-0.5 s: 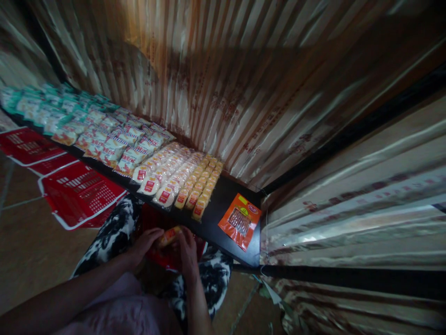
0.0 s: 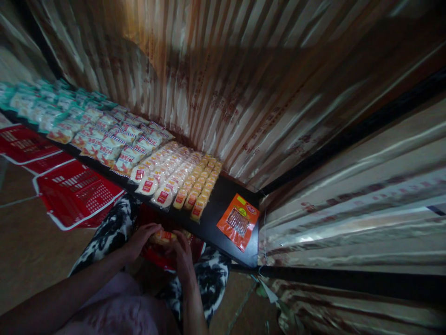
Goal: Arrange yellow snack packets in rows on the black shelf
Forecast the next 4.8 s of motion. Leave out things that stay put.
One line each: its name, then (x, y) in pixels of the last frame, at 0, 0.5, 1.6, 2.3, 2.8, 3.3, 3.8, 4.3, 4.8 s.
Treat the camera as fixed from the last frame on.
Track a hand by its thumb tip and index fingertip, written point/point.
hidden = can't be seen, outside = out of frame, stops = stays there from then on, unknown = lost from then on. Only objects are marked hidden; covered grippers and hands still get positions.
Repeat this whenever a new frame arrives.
small yellow snack packet with red label: (164, 238) (168, 237) (185, 218) (190, 208) (195, 203) (196, 199) (204, 189) stops
left hand: (161, 226)/(162, 229) (162, 223)/(164, 228) (173, 226)/(176, 222) (176, 216)/(178, 214) (178, 215)/(180, 211) (178, 214)/(182, 209) (178, 214)/(183, 210) (189, 206)/(193, 193) (190, 204)/(194, 191)
right hand: (174, 238)/(173, 232) (170, 247)/(172, 244) (180, 230)/(183, 227) (187, 225)/(187, 218) (190, 220)/(189, 216) (191, 218)/(190, 215) (199, 220)/(198, 214) (203, 202)/(210, 196) (211, 201)/(217, 196)

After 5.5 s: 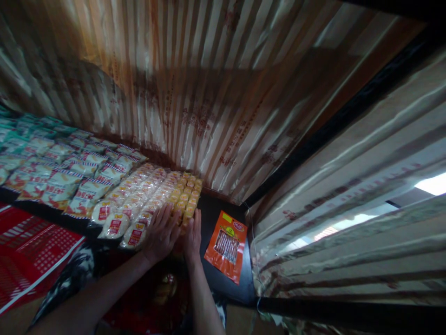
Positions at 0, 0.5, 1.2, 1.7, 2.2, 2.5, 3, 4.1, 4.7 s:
left hand: (176, 230)/(179, 213) (178, 227)/(181, 213) (153, 240)/(154, 222) (150, 235)/(152, 219) (152, 238)/(154, 220) (152, 237)/(155, 220) (165, 238)/(168, 220) (171, 201)/(175, 188) (172, 195)/(174, 184)
right hand: (193, 223)/(197, 213) (189, 219)/(189, 209) (182, 245)/(192, 230) (168, 238)/(178, 223) (169, 240)/(177, 225) (169, 239)/(177, 223) (173, 236)/(184, 221) (191, 203)/(199, 192) (181, 198)/(185, 188)

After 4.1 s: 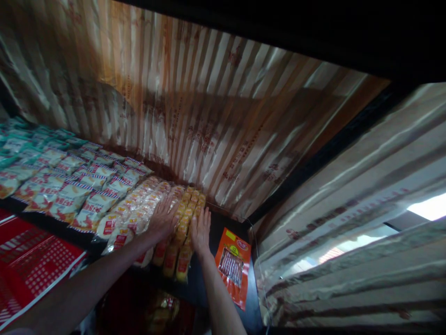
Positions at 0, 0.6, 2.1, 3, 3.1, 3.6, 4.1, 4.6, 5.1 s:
left hand: (175, 216)/(179, 203) (175, 210)/(177, 198) (155, 191)/(157, 182) (183, 203)/(185, 194) (186, 206)/(188, 196) (184, 208)/(188, 199) (188, 204)/(191, 197) (184, 214)/(187, 204) (184, 219)/(187, 208)
right hand: (194, 219)/(202, 208) (185, 213)/(188, 203) (158, 196)/(161, 187) (203, 198)/(206, 193) (205, 200)/(209, 197) (201, 202)/(202, 199) (201, 200)/(202, 198) (207, 215)/(208, 209) (205, 218)/(204, 210)

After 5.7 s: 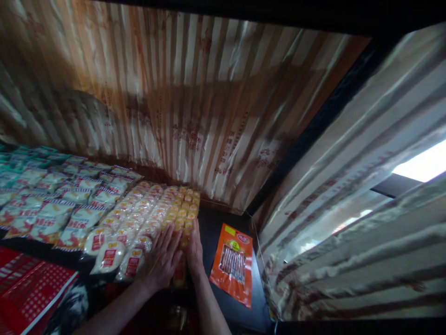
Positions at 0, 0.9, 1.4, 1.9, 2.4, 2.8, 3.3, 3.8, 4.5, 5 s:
left hand: (178, 253)/(180, 232) (174, 270)/(178, 250) (176, 269)/(179, 248) (173, 267)/(177, 247) (171, 266)/(174, 247) (172, 266)/(174, 246) (171, 266)/(172, 246) (172, 267)/(173, 246) stops
right hand: (193, 232)/(194, 220) (190, 244)/(192, 230) (188, 246)/(192, 231) (188, 246)/(193, 231) (184, 248)/(190, 232) (186, 248)/(191, 233) (186, 248)/(190, 233) (187, 248)/(190, 233) (183, 248)/(189, 231) (184, 250)/(188, 233)

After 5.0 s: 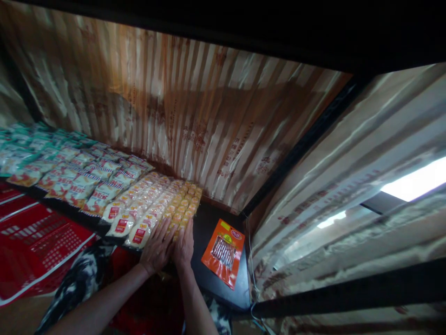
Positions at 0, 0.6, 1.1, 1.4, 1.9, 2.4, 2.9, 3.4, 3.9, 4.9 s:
left hand: (174, 242)/(177, 225) (173, 239)/(176, 223) (171, 240)/(174, 223) (173, 239)/(175, 222) (168, 233)/(170, 217) (157, 228)/(159, 212) (155, 230)/(158, 215) (155, 231)/(158, 216) (155, 231)/(158, 216) (150, 229)/(152, 212)

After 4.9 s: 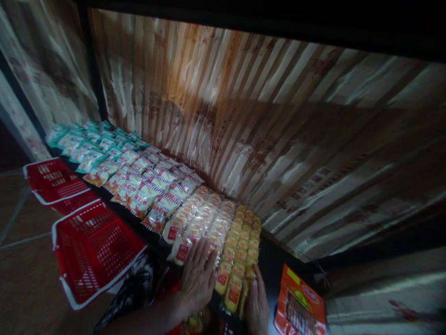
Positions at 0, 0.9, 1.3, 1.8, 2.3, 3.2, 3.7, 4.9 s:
left hand: (216, 273)/(219, 251) (192, 251)/(196, 231) (147, 207)/(145, 192) (149, 208)/(146, 193) (150, 208)/(149, 194) (130, 197)/(126, 184) (133, 197)/(131, 184) (146, 202)/(144, 186)
right hand: (256, 283)/(256, 268) (235, 269)/(251, 254) (160, 218)/(164, 203) (160, 216)/(163, 201) (160, 208)/(164, 197) (141, 202)/(143, 189) (141, 204)/(144, 191) (163, 181)/(166, 178)

